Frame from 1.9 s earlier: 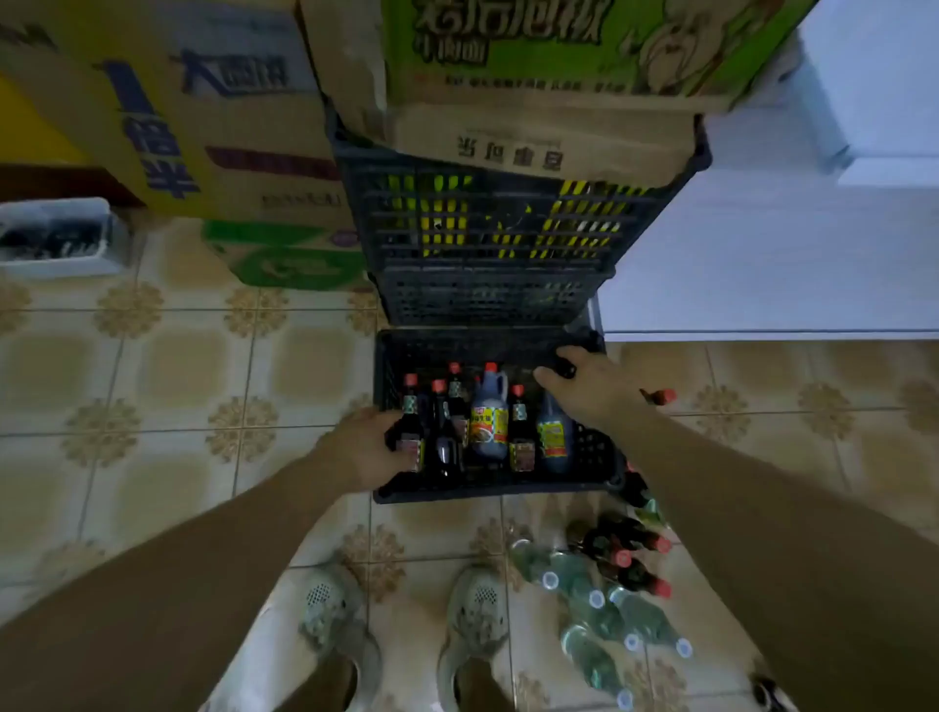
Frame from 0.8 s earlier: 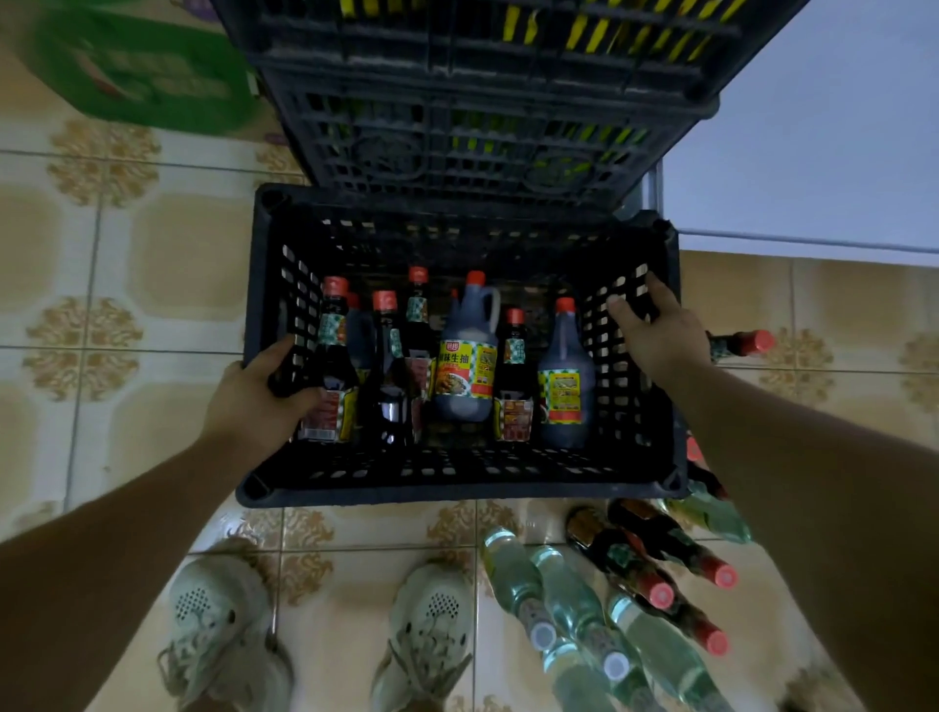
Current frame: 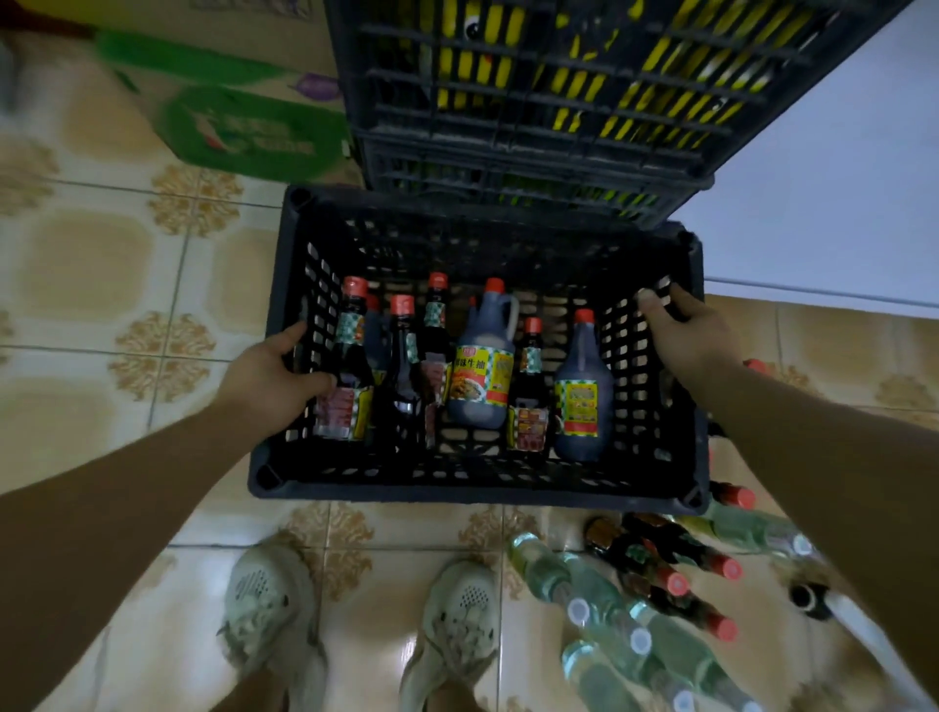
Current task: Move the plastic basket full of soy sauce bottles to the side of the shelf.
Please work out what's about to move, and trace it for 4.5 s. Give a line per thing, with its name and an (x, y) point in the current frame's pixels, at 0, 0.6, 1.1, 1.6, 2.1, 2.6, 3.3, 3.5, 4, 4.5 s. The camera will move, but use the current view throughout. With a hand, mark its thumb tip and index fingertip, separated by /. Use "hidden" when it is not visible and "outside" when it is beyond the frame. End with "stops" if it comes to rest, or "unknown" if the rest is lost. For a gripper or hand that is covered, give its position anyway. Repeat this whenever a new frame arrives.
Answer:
black plastic basket: (481, 352) (287, 407) hidden hidden hidden hidden hidden hidden hidden hidden

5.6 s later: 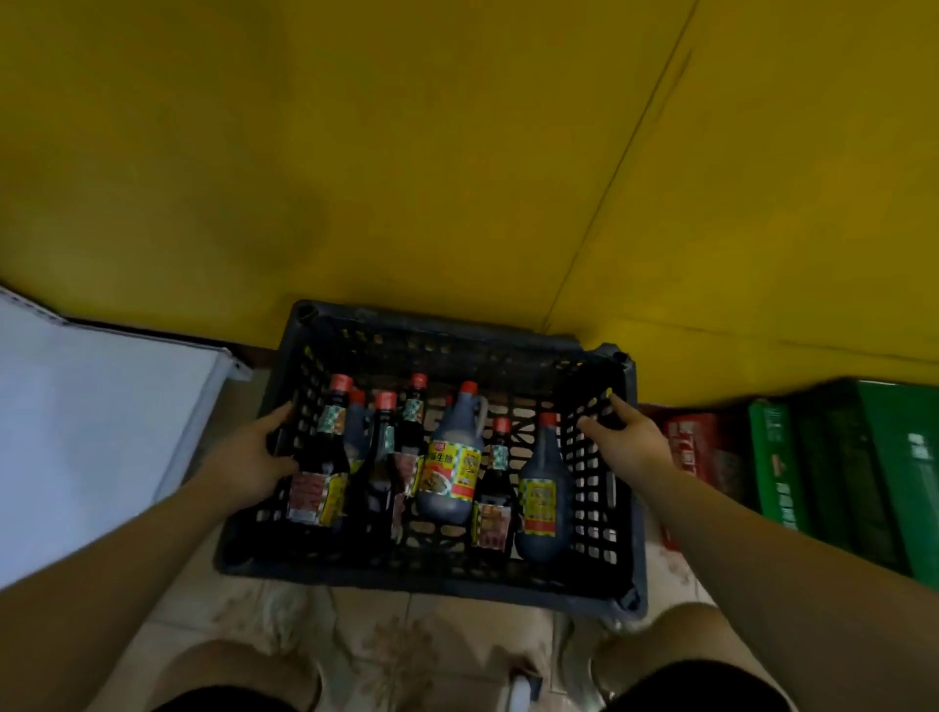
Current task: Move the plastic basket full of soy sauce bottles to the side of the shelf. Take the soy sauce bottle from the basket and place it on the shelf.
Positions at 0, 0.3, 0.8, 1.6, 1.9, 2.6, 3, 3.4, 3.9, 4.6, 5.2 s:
black plastic basket: (440, 458) (435, 450) (430, 457) (422, 465) stops
dark soy sauce bottle with red cap: (379, 477) (389, 464) (389, 473) (388, 457) (387, 461) (230, 609) hidden hidden hidden hidden hidden
dark soy sauce bottle with red cap: (494, 492) (477, 478) stops
left hand: (298, 463)/(293, 397) (324, 463)/(319, 413) (344, 456)/(330, 415) (396, 480)/(389, 463) (393, 487)/(385, 462) (294, 503)/(251, 414) outside unknown
right hand: (578, 414)/(611, 392) (538, 422)/(564, 399) (525, 430)/(554, 407) (386, 433)/(395, 435) (385, 428)/(393, 430) (268, 394)/(286, 348) outside unknown

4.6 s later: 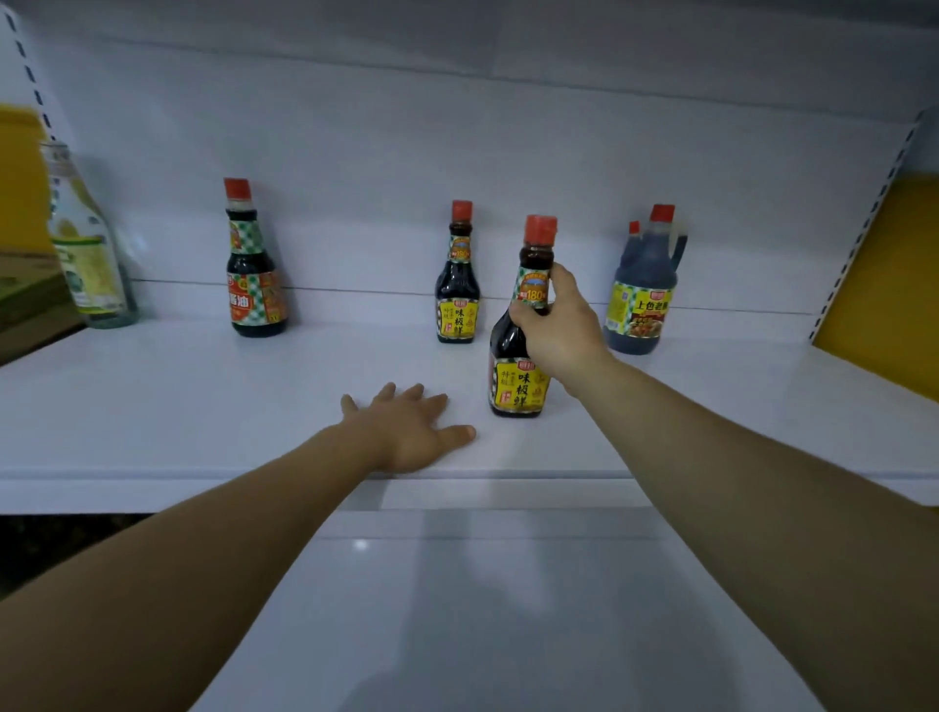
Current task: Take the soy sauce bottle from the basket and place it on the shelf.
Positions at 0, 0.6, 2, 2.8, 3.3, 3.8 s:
dark soy sauce bottle with red cap: (524, 326) (504, 290) stops
left hand: (475, 424)/(446, 390) (473, 428)/(450, 388) (585, 491)/(556, 418) outside unknown
right hand: (514, 296)/(536, 261) (491, 293)/(520, 284) (623, 407)/(662, 381) outside unknown

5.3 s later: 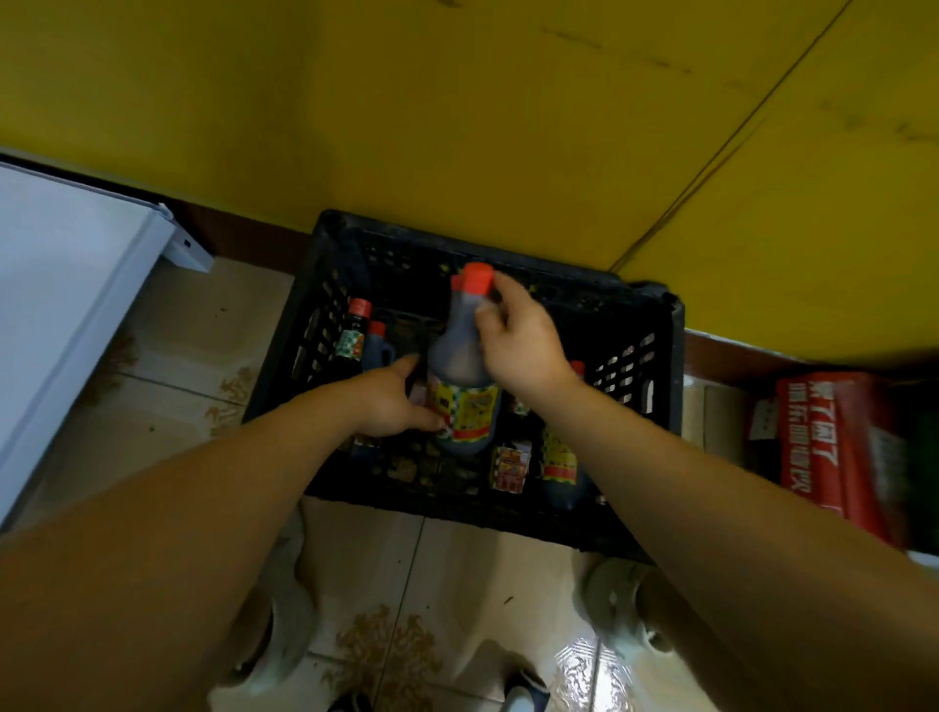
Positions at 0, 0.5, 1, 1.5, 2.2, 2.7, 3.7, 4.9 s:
left hand: (447, 419)/(426, 352) (360, 316)/(313, 119) unknown

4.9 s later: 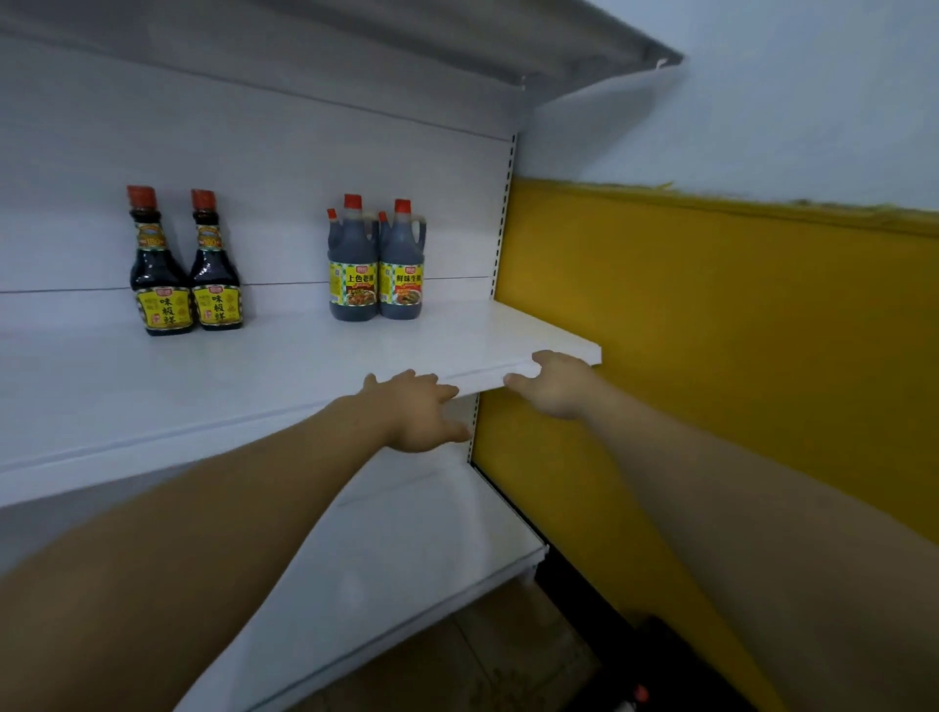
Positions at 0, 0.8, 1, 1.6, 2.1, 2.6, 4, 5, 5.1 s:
dark soy sauce bottle with red cap: outside outside outside outside outside outside (741, 361) (97, 326) (100, 321)
left hand: (474, 425)/(457, 381) outside outside outside outside outside (689, 481)/(644, 334) (147, 425)/(76, 328) (116, 428)/(63, 353)
right hand: (502, 371)/(538, 349) outside outside outside outside outside (694, 311)/(735, 257) (99, 306)/(151, 278) (102, 308)/(150, 278)

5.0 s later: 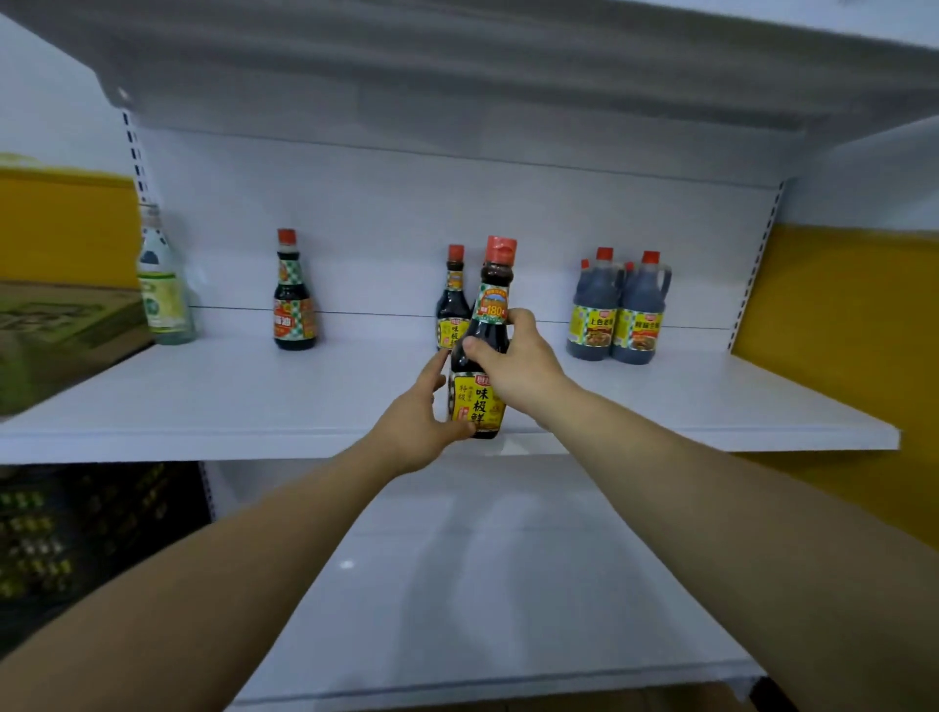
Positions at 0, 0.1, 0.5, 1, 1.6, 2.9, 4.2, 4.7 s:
dark soy sauce bottle with red cap: (483, 348) (476, 344) (453, 336) (423, 313) (413, 304) (414, 305) hidden hidden
left hand: (477, 421)/(443, 346) (450, 418)/(423, 360) (422, 406)/(397, 390) (421, 407)/(401, 384) (421, 407)/(402, 383) (457, 414)/(431, 389) outside outside
right hand: (469, 333)/(494, 316) (463, 334)/(485, 315) (438, 338)/(461, 316) (420, 327)/(442, 297) (413, 316)/(434, 298) (543, 365)/(570, 350) outside outside

